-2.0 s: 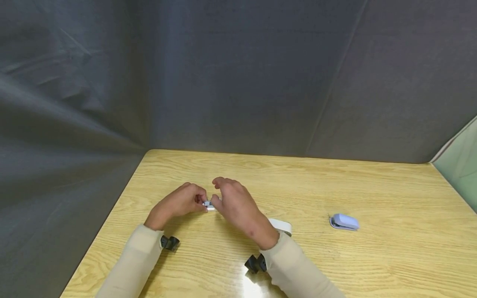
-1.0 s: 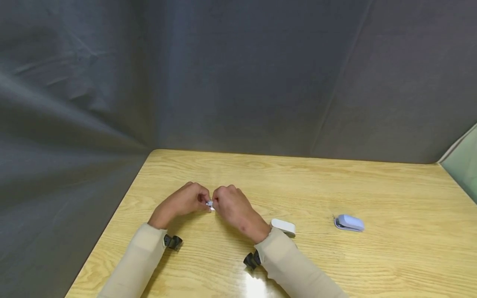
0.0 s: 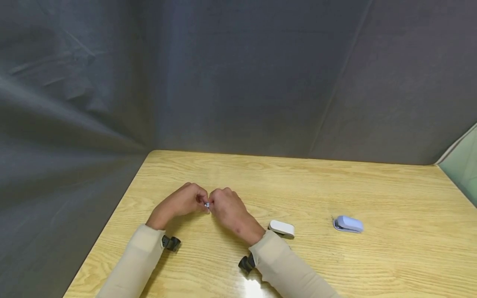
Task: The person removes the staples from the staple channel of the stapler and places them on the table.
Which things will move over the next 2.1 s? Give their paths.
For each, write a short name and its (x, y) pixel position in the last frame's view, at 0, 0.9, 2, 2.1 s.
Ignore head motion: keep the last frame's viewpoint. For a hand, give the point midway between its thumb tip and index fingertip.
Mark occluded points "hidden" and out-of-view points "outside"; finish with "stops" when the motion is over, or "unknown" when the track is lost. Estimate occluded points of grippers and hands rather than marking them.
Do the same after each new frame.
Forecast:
pink mini stapler: (208, 206) (207, 205) (220, 203) (220, 203)
right hand: (219, 208) (215, 207) (225, 225) (226, 226)

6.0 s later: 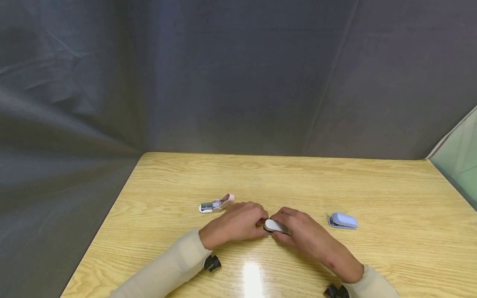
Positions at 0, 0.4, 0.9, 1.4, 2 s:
right hand: (276, 230) (277, 230) (275, 232) (280, 229) (292, 225)

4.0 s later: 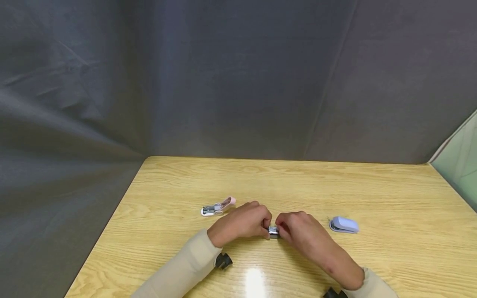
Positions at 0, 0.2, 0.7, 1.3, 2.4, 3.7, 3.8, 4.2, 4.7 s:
white mini stapler: (274, 232) (274, 232) (273, 232) (272, 232) (271, 231) (286, 230) stops
right hand: (283, 229) (282, 230) (279, 231) (280, 229) (280, 231) (287, 264) (287, 264) (289, 264) (309, 260)

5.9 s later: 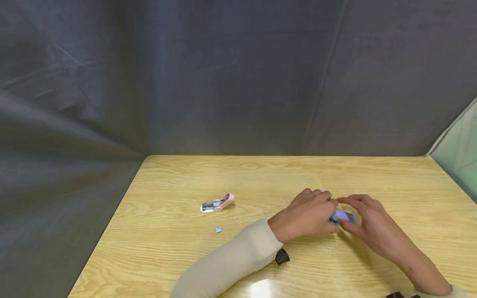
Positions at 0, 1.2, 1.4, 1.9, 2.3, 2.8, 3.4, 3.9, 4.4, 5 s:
right hand: (343, 212) (343, 218) (344, 218) (345, 218) (345, 219) (346, 216) (352, 216) (355, 211) (358, 210) (362, 202)

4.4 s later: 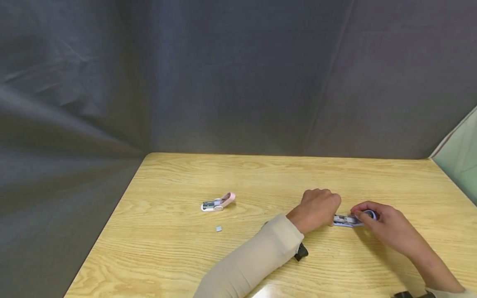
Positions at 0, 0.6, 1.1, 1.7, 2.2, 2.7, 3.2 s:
blue mini stapler: (351, 219) (351, 220) (342, 221) stops
right hand: (359, 212) (363, 204) (348, 213) (344, 220) (343, 220) (342, 220) (347, 226)

